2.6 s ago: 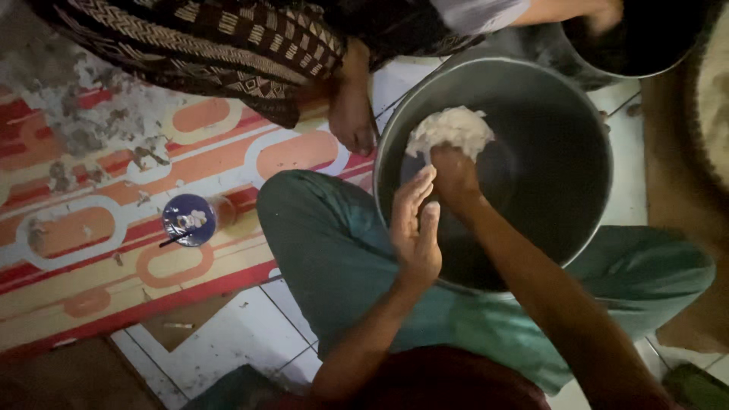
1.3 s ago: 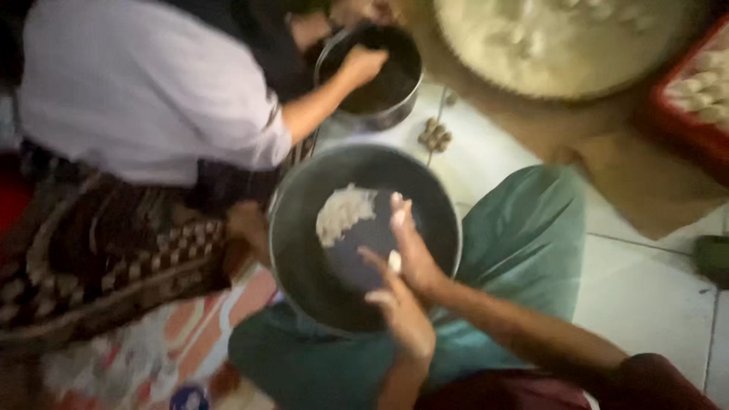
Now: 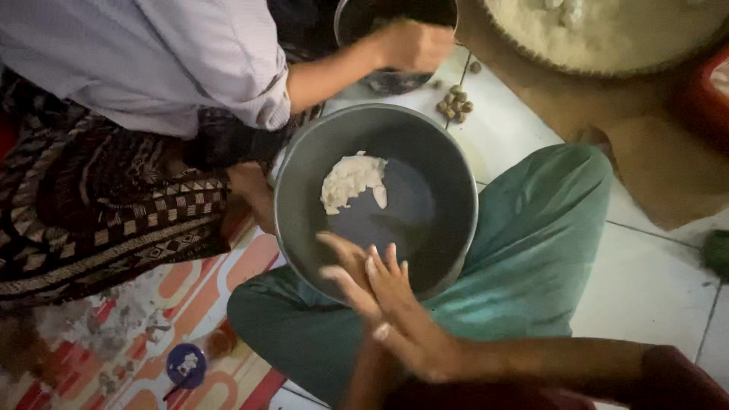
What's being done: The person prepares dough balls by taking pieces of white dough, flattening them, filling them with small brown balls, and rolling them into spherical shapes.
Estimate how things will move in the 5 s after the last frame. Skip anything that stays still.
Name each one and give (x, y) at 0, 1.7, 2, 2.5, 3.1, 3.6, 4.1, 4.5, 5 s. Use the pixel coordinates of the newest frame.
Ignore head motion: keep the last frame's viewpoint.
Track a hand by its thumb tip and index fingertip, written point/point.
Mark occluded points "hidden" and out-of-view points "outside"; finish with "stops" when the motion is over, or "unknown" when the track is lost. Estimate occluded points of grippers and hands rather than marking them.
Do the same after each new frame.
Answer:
white dough piece: hidden (384, 250) (388, 253) (396, 194) (428, 295) (415, 300) (416, 291) (536, 127) hidden
small brown filling ball: (475, 67) (475, 67) (460, 110) (430, 195) (434, 291) (412, 304) hidden hidden hidden
left hand: (372, 289)/(360, 249) (381, 249)/(385, 240) (388, 253)/(389, 243) (394, 223)/(390, 196) (435, 313)/(424, 265) (402, 310)/(391, 283) (411, 300)/(410, 281) (340, 268)/(324, 242) (339, 250)/(327, 232)
right hand: (387, 289)/(380, 239) (486, 91)/(482, 84) (476, 71)/(478, 61) (441, 198)/(433, 182) (445, 309)/(449, 283) (443, 306)/(436, 291) (433, 302)/(425, 287) (489, 178)/(468, 176) (387, 201)/(380, 190)

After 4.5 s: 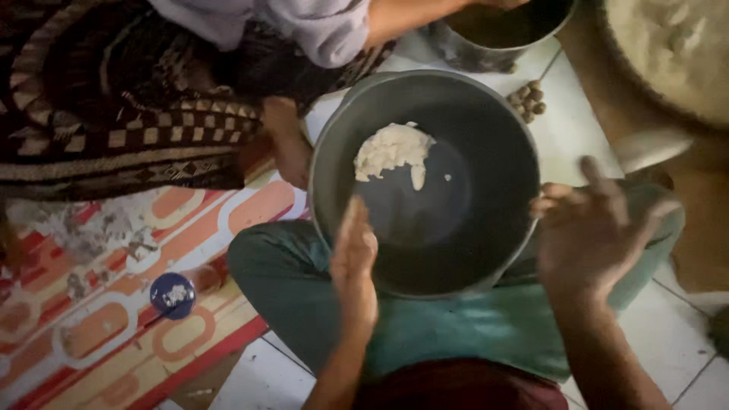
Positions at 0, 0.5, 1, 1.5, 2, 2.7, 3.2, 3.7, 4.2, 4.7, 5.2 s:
white dough piece: (418, 175) (414, 170) (438, 192) (442, 245) (437, 213) (414, 214) (482, 217) (455, 295) (472, 280) (458, 261) hidden
small brown filling ball: hidden hidden hidden hidden hidden (531, 70) (498, 170) (459, 291) (473, 281) hidden hidden
left hand: (373, 237)/(358, 204) (374, 217)/(364, 194) (405, 215)/(416, 189) (428, 240)/(423, 192) (434, 216)/(439, 199) (425, 217)/(418, 200) (476, 237)/(453, 195) (444, 299)/(454, 268) (452, 294)/(462, 254) (437, 264)/(438, 227) (402, 220)/(394, 200)
right hand: (575, 188)/(545, 179) (419, 176)/(415, 163) (438, 203)/(434, 175) (434, 227)/(441, 184) (501, 166)/(513, 153) (535, 80)/(539, 64) (494, 225)/(482, 216) (466, 311)/(490, 270) (480, 304)/(493, 266) (457, 279)/(467, 243) (433, 143)/(417, 127)

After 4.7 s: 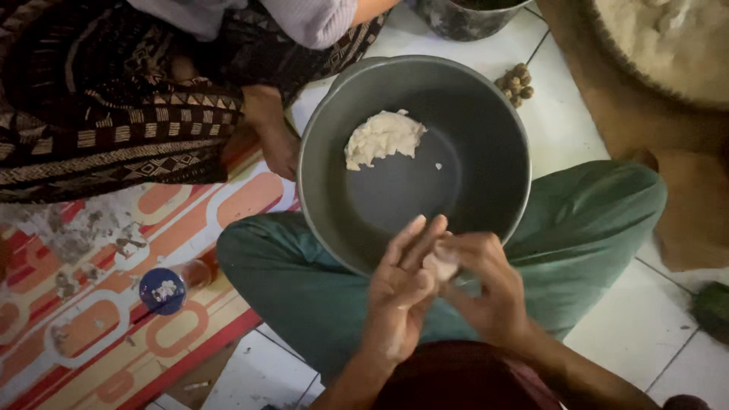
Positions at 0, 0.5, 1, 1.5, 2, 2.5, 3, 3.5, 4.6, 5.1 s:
white dough piece: hidden hidden hidden (436, 181) (410, 211) (429, 225) (397, 230) (397, 227) (440, 225) (406, 225)
white dough piece: hidden hidden hidden hidden hidden hidden hidden (439, 231) (421, 186) (421, 186)
left hand: (419, 267)/(420, 227) (384, 220)/(375, 199) (452, 298)/(429, 273) (392, 206)/(392, 174) (378, 198)/(388, 174) (398, 220)/(389, 191) (357, 211)/(353, 177) (382, 218)/(399, 222) (408, 211)/(419, 190) (405, 226)/(409, 213)
right hand: (439, 280)/(449, 244) (418, 137)/(401, 121) (431, 145)/(417, 137) (450, 195)/(447, 181) (422, 212)/(418, 191) (437, 226)/(433, 183) (408, 249)/(406, 223) (432, 247)/(431, 227) (437, 234)/(442, 213) (529, 115)/(543, 84)

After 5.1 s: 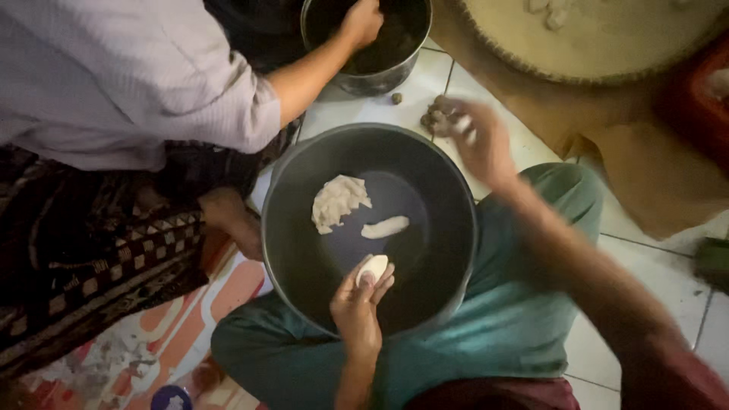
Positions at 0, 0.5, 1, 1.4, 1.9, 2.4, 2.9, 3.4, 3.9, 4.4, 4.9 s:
white dough piece: (372, 270) (376, 272) (399, 240) (409, 310) (406, 325) (395, 318) (526, 137) hidden hidden hidden hidden
white dough piece: (385, 228) (385, 228) (385, 228) (385, 228) (385, 228) (385, 228) (385, 228) (378, 226) (390, 249) (386, 253) (382, 257)
small brown filling ball: hidden (433, 96) (423, 194) (411, 310) hidden hidden hidden hidden hidden hidden hidden
left hand: (369, 272)/(373, 257) (379, 271)/(377, 261) (406, 264)/(396, 241) (422, 329)/(404, 283) (397, 339)/(390, 321) (393, 331)/(388, 307) (322, 301)/(313, 265) (323, 279)/(317, 258) (368, 257)/(372, 245) (352, 265)/(359, 250) (346, 253)/(328, 228)
right hand: (444, 138)/(443, 110) (436, 105)/(430, 88) (424, 249)/(412, 240) (428, 322)/(424, 301) (424, 332)/(423, 318) (418, 329)/(409, 315) (430, 236)/(425, 221) (378, 233)/(369, 213) (379, 262)/(373, 242) (354, 296)/(338, 254) (378, 290)/(368, 241)

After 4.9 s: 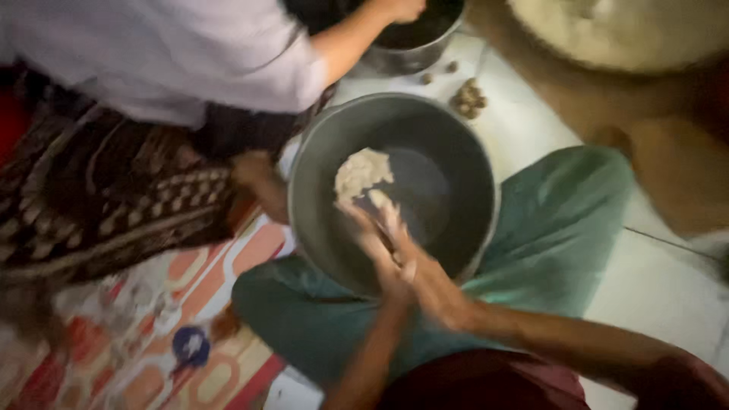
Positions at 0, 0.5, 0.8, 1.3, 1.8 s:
white dough piece: (405, 239) (408, 237) (402, 242) (377, 218) (414, 233)
small brown filling ball: (452, 67) (452, 67) (452, 67) (452, 94) hidden
left hand: (379, 226)/(362, 203) (403, 241)/(405, 227) (400, 245)/(402, 235) (386, 231)/(376, 214) (427, 257)/(395, 227)
right hand: (406, 264)/(402, 216) (478, 129)/(481, 109) (460, 80)/(467, 64) (462, 99)/(464, 89) (447, 231)/(442, 216)

